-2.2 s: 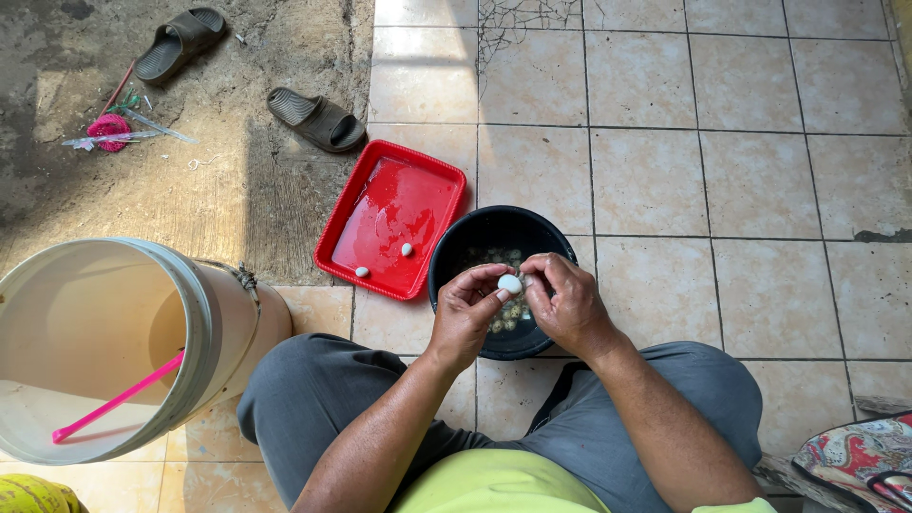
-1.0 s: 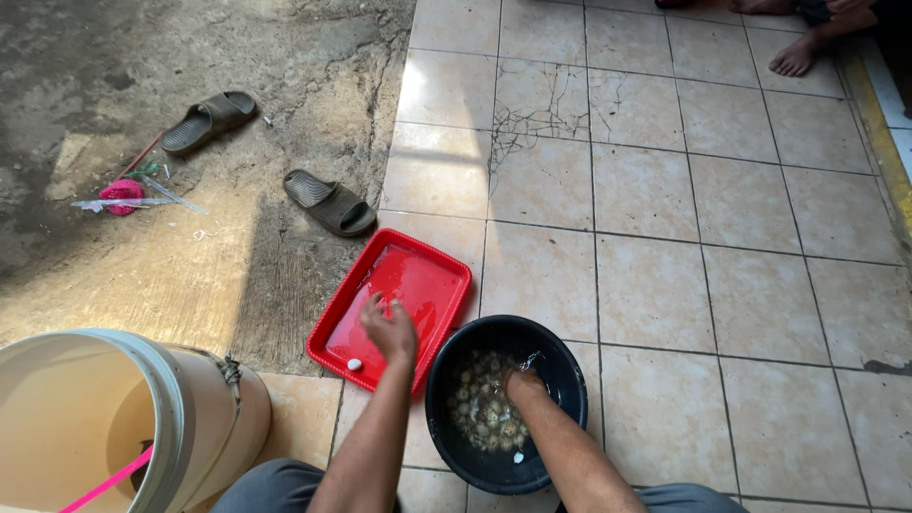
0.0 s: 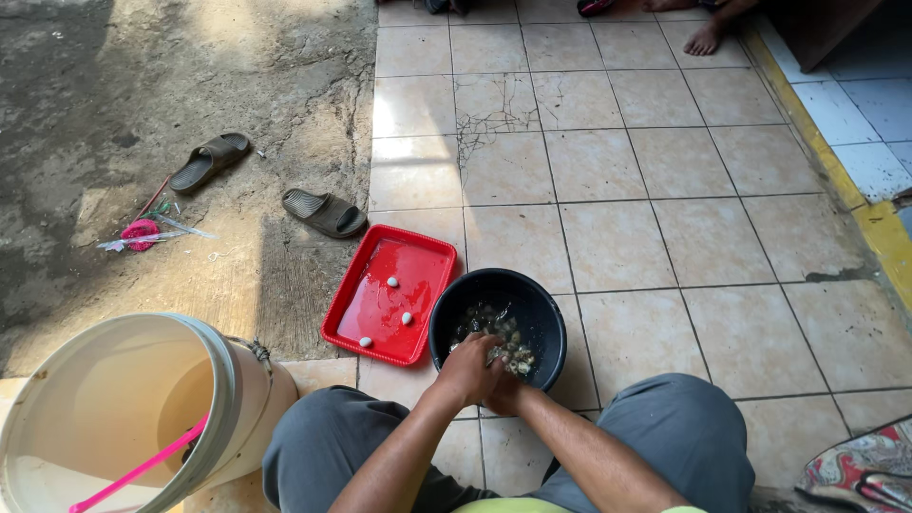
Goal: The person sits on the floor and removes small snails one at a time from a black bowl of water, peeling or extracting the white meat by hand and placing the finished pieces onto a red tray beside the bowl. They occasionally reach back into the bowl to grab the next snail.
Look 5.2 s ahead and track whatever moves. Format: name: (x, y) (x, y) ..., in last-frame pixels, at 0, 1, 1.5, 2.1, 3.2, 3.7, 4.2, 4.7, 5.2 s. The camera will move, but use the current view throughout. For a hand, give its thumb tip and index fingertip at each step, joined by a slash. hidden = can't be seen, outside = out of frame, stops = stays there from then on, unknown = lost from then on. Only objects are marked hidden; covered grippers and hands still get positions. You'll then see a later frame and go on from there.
small quail egg: hidden hidden (508, 317) (500, 321) (492, 329) (502, 329) (496, 327) (501, 332) (501, 334)
left hand: (502, 357)/(499, 340) (502, 336)/(504, 326) (500, 321)/(504, 308) (497, 333)/(494, 316) (486, 327)/(494, 320) (508, 342)/(503, 318) (494, 332)/(504, 316) (494, 330)/(501, 322) (502, 343)/(501, 335)
right hand: (471, 378)/(464, 364) (466, 387)/(449, 373) (509, 319)/(505, 311) (509, 322)/(502, 312) (514, 327)/(513, 318) (516, 332)/(514, 322) (528, 316)/(527, 310) (510, 326)/(506, 318) (514, 335)/(510, 320)

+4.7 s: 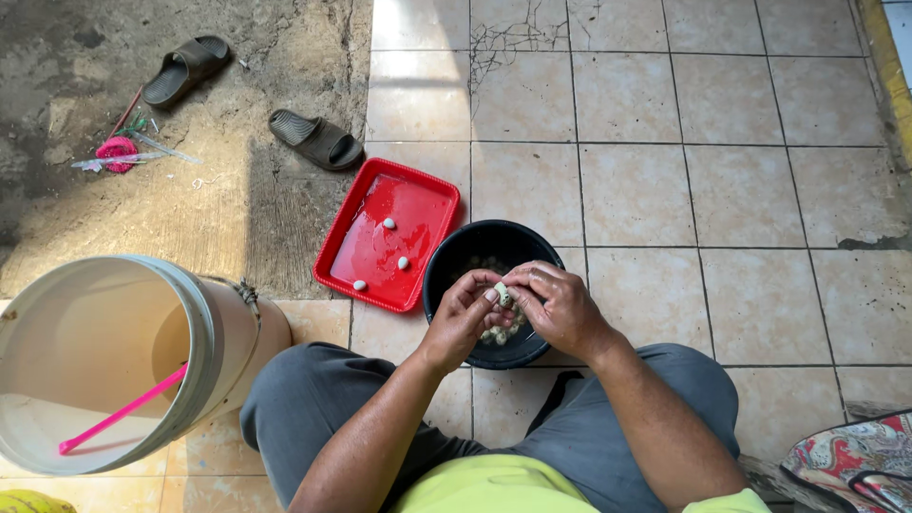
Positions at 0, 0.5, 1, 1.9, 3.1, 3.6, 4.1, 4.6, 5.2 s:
small quail egg: (502, 294) (501, 296) (495, 286) (503, 301) (507, 299) (486, 277) (504, 295) (507, 295) (496, 292)
left hand: (494, 290)/(503, 280) (502, 304)/(501, 295) (495, 296)/(500, 274) (508, 317)/(499, 298) (512, 314)/(505, 295) (479, 286)/(488, 262) (504, 307)/(504, 289) (506, 306)/(508, 287) (502, 306)/(490, 287)
right hand: (512, 289)/(509, 281) (516, 300)/(512, 284) (536, 279)/(526, 272) (519, 301)/(519, 290) (520, 301)/(524, 291) (528, 294)/(524, 288) (516, 297)/(515, 288) (522, 290)/(517, 279) (511, 301)/(508, 282)

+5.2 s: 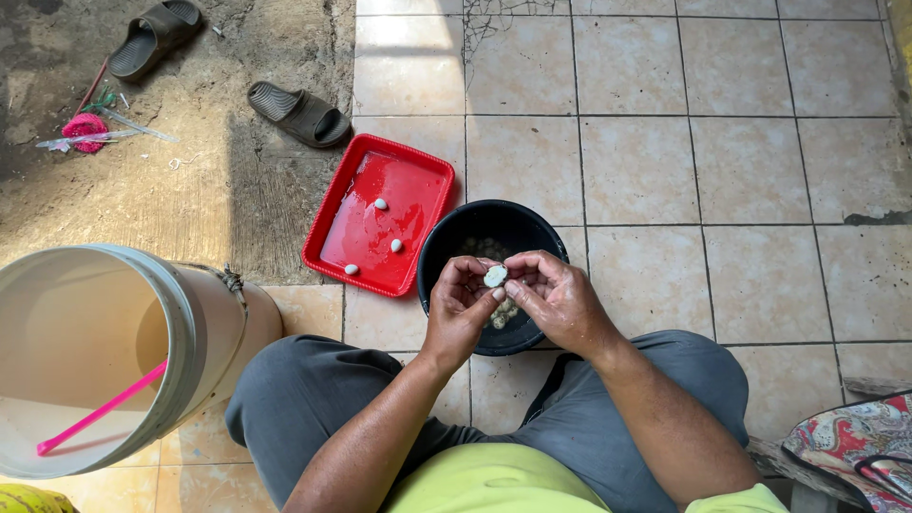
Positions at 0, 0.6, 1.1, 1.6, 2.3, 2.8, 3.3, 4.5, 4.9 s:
left hand: (501, 291)/(488, 272) (500, 296)/(495, 270) (499, 297)/(498, 272) (504, 302)/(503, 273) (508, 292)/(503, 266) (514, 301)/(504, 277) (505, 300)/(513, 277) (494, 288)/(487, 270) (490, 284)/(490, 269)

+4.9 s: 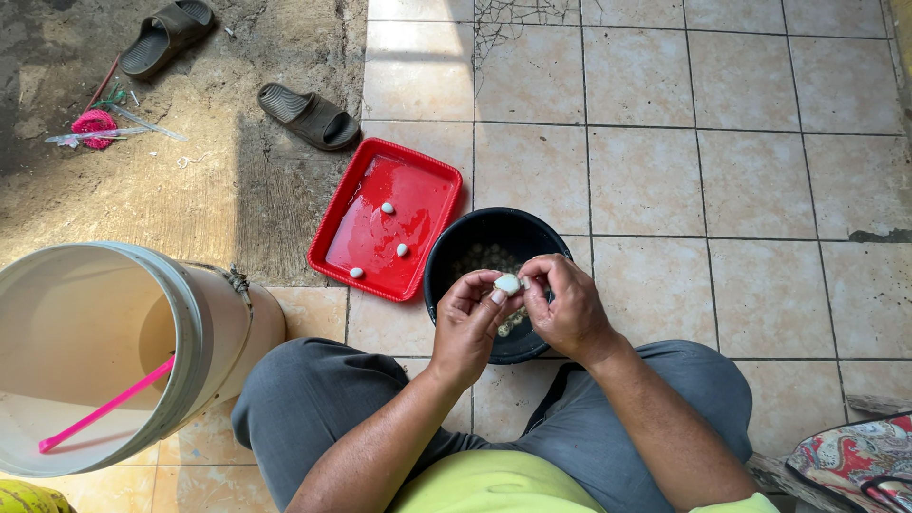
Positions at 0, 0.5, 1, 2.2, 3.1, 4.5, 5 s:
left hand: (500, 293)/(499, 277) (502, 292)/(505, 277) (506, 295)/(510, 280) (514, 308)/(515, 290) (512, 306)/(505, 290) (511, 309)/(507, 291) (512, 306)/(514, 290)
right hand: (526, 281)/(528, 269) (520, 285)/(517, 278) (524, 279)/(518, 270) (521, 296)/(524, 283) (523, 301)/(520, 288) (516, 299)/(512, 284) (522, 289)/(516, 276)

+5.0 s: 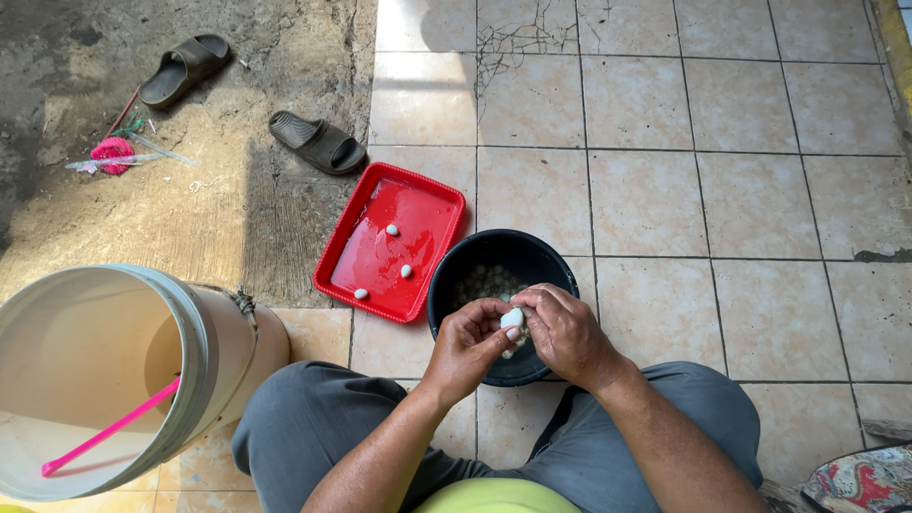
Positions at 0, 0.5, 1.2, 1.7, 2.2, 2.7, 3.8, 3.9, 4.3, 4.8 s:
small quail egg: (512, 318) (507, 314) (510, 317) (496, 306) (506, 314) (501, 309) (498, 305) (497, 301) hidden hidden
left hand: (515, 328)/(517, 312) (513, 323)/(507, 294) (515, 330)/(518, 297) (499, 312)/(491, 295) (505, 315)/(500, 303) (494, 312)/(503, 292) (485, 297)/(505, 289) (480, 293)/(496, 284) (451, 267)/(469, 265) (434, 288)/(447, 285)
right hand: (525, 312)/(518, 299) (523, 315)/(519, 300) (526, 299)/(520, 301) (517, 319)/(513, 297) (520, 308)/(511, 303) (523, 299)/(520, 287) (516, 306)/(513, 295) (522, 300)/(517, 287) (517, 282)/(510, 276) (515, 279)/(505, 268)

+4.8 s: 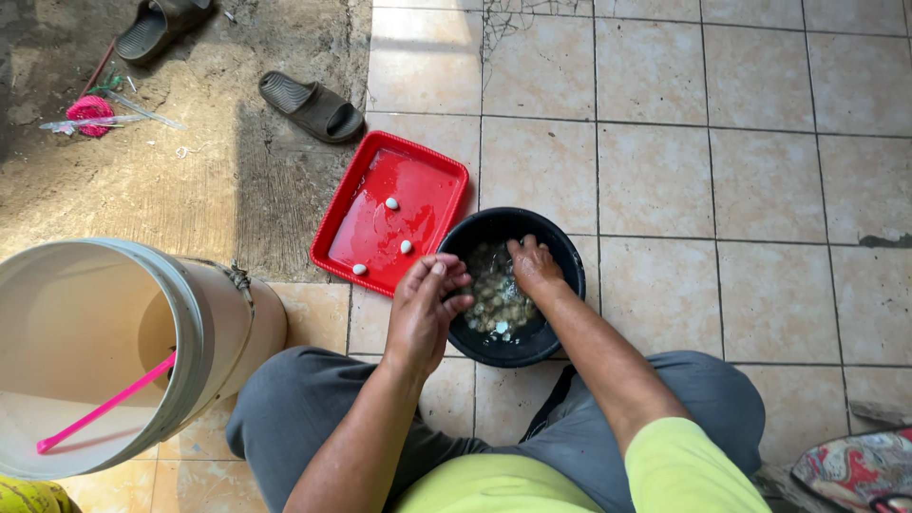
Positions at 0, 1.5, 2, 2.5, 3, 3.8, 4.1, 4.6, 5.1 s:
small quail egg: hidden (483, 239) (356, 232) stops
left hand: (437, 267)/(451, 264) (503, 315)/(501, 308) (506, 303)/(503, 294) (500, 301)/(495, 277) (518, 311)/(517, 289) (531, 309)/(531, 290) (528, 312)/(527, 290) (528, 309)/(525, 288) (504, 271)/(499, 248)
right hand: (519, 257)/(508, 245) (481, 244)/(479, 239) (394, 210)/(388, 188) (492, 260)/(498, 239) (463, 291)/(471, 268) (463, 315)/(458, 279) (452, 332)/(446, 296) (452, 330)/(442, 285) (496, 270)/(487, 263)

